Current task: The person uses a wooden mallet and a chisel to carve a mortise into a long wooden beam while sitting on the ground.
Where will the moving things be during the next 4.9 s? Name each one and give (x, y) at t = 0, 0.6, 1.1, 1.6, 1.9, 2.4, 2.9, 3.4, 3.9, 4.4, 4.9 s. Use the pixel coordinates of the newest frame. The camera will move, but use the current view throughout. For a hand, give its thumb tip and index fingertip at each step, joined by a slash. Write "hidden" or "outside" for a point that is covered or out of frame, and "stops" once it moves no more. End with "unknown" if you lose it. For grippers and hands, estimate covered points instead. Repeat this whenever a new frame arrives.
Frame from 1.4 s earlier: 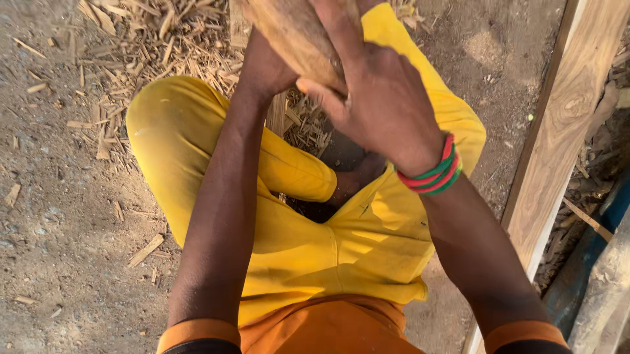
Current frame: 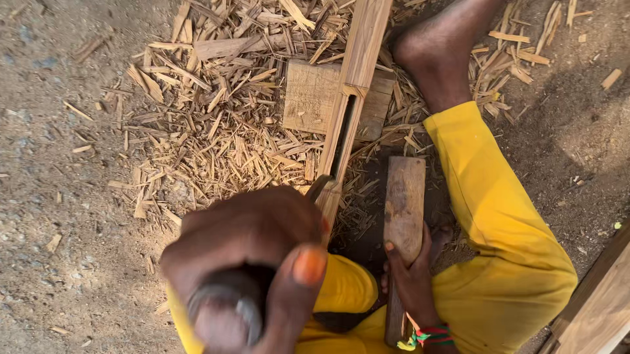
wooden mallet: (404, 231) (406, 230) (402, 240) (401, 242) (419, 256) outside outside hidden hidden outside outside
chisel with metal-ringed handle: (258, 265) (287, 247) (320, 234) (341, 232) (384, 236) (387, 184) (392, 157) (388, 183) (379, 192) (366, 191) (360, 149)
left hand: (323, 248)/(287, 266) (344, 219)/(314, 254) (362, 212)/(346, 233) (390, 213)/(365, 236) (430, 236)/(416, 241) (426, 199)/(419, 173) (441, 177)/(433, 146) (421, 203)/(421, 184) (427, 199)/(417, 189) (414, 196)/(399, 194) (404, 164)/(401, 138)
right hand: (390, 245)/(421, 223) (389, 244)/(418, 222) (388, 250)/(421, 223) (387, 253)/(421, 225) (401, 280)/(449, 238) unknown

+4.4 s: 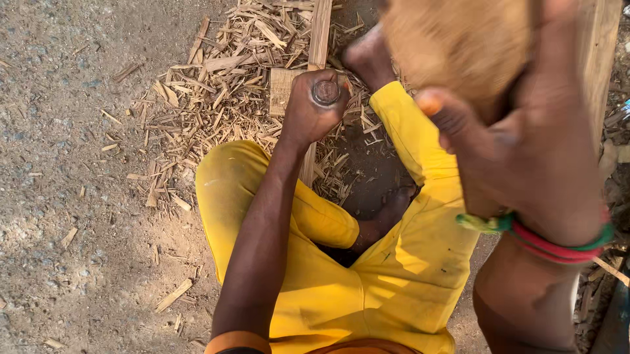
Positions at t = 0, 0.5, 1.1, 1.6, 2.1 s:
wooden mallet: (463, 59) (365, 38) outside outside outside
chisel with metal-ringed handle: (322, 97) (314, 78) (325, 74) (327, 78) (315, 73)
left hand: (350, 89)/(343, 97) (342, 81)/(337, 70) (350, 83)/(345, 71) (353, 78)/(349, 63) (342, 80)/(327, 64)
right hand: (405, 105)/outside (365, 117)/(404, 18) (381, 122)/outside (379, 107)/outside (385, 115)/outside

